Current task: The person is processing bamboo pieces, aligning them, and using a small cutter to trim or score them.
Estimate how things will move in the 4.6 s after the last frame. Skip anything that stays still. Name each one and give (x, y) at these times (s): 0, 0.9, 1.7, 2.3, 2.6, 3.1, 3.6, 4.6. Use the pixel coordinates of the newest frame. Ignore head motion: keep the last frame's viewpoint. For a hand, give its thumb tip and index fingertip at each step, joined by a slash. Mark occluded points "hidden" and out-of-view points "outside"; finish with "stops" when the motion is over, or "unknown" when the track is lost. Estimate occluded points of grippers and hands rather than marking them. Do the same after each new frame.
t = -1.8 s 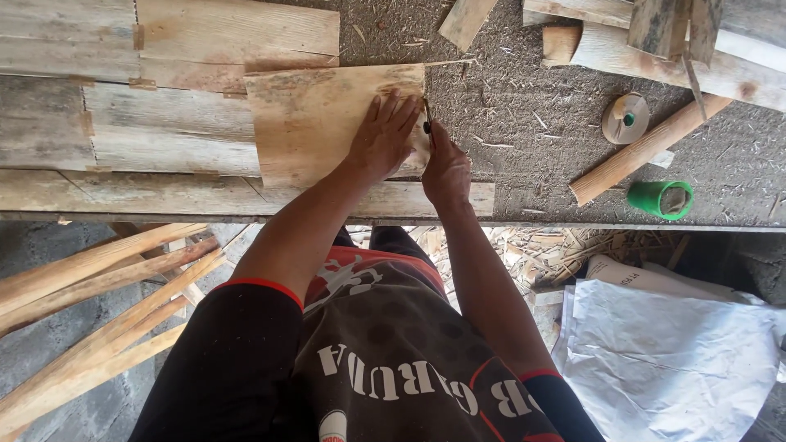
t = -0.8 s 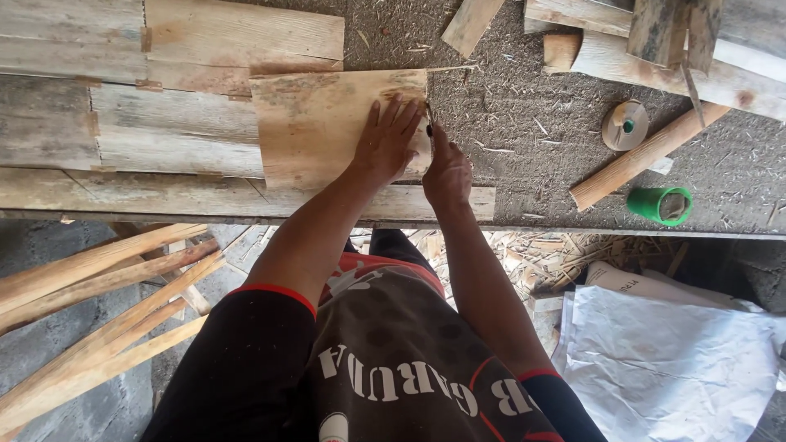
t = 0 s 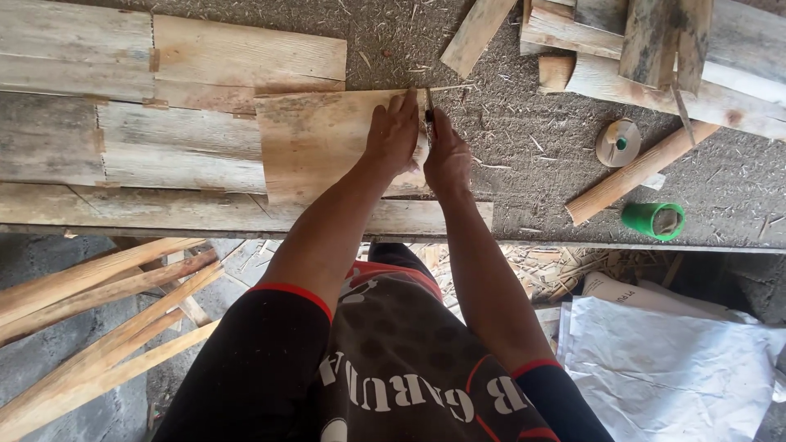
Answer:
wide tan veneer sheet: (336, 145) (334, 142) (353, 141) (374, 151) (387, 105) (386, 66) (415, 85) (395, 149)
red utility knife: (430, 117) (426, 119) (458, 156) (487, 143) (553, 138) (470, 158) (542, 135) (507, 133)
left hand: (411, 173)/(411, 102) (409, 169)/(407, 98) (304, 126)/(295, 109) (299, 177)/(291, 158) (343, 192)/(337, 169) (406, 168)/(395, 145) (365, 157)/(360, 145) (304, 162)/(302, 151)
right hand: (440, 134)/(435, 111) (437, 138)/(431, 110) (449, 169)/(455, 166) (471, 158)/(477, 157) (516, 141)/(527, 142) (439, 167)/(449, 165) (505, 145)/(518, 142) (479, 149)/(486, 143)

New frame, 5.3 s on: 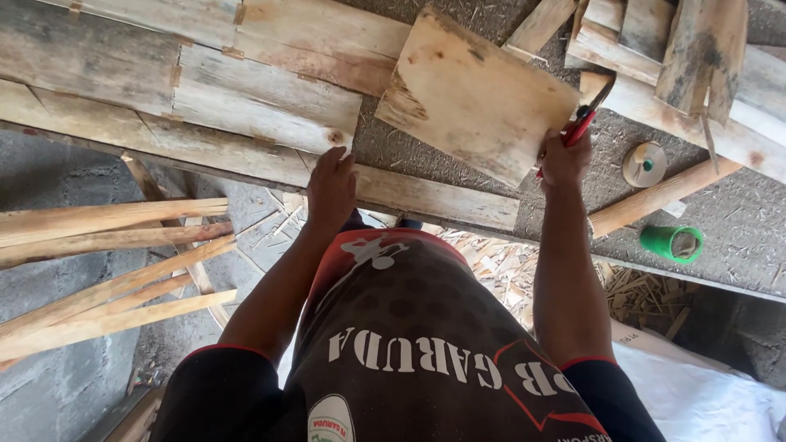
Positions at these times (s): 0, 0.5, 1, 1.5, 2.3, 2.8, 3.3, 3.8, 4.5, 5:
wide tan veneer sheet: (474, 98) (443, 112) (447, 112) (441, 112) (425, 115) (424, 116) (426, 116) (427, 118) (419, 119) (413, 120)
red utility knife: (580, 123) (543, 115) (550, 113) (541, 115) (521, 112) (519, 115) (519, 117) (520, 116) (521, 118) (459, 153)
left hand: (352, 175)/(349, 157) (371, 199)/(354, 163) (362, 196)/(371, 171) (359, 193)/(369, 168) (361, 192)/(364, 166) (359, 191)/(366, 164) (361, 191)/(369, 167) (363, 190)/(369, 168) (369, 200)/(359, 161) (369, 199)/(360, 162)
right hand: (549, 131)/(560, 126) (516, 126)/(526, 119) (523, 123)/(534, 118) (516, 126)/(524, 123) (497, 126)/(505, 120) (495, 128)/(504, 122) (496, 129)/(506, 123) (497, 128)/(507, 119) (494, 130)/(504, 125) (449, 164)/(458, 159)

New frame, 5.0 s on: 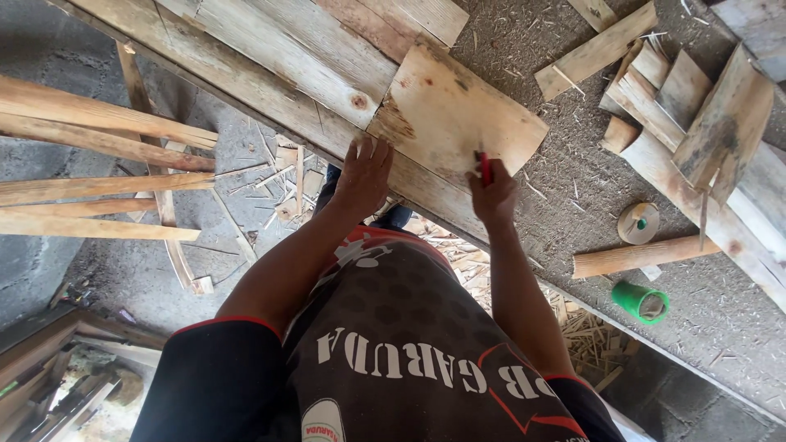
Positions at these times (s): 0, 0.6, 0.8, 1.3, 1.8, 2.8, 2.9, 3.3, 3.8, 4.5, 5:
wide tan veneer sheet: (454, 118) (454, 124) (458, 123) (456, 120) (457, 120) (462, 129) (463, 130) (462, 129) (449, 130) (443, 137) (443, 137)
red utility knife: (484, 166) (461, 166) (462, 167) (465, 167) (486, 170) (543, 171) (544, 172) (546, 174) (451, 116) (427, 91) (428, 91)
left hand: (381, 182)/(385, 142) (389, 165)/(389, 149) (402, 144)/(398, 107) (411, 142)/(400, 99) (419, 149)/(405, 97) stops
right hand: (470, 174)/(481, 171) (450, 174)/(459, 174) (452, 176)/(460, 174) (453, 176)/(463, 175) (471, 176)/(481, 176) (523, 172)/(521, 177) (523, 172)/(523, 177) (524, 172)/(523, 180) (452, 126)/(456, 114) (437, 98)/(436, 92) (441, 100)/(440, 95)

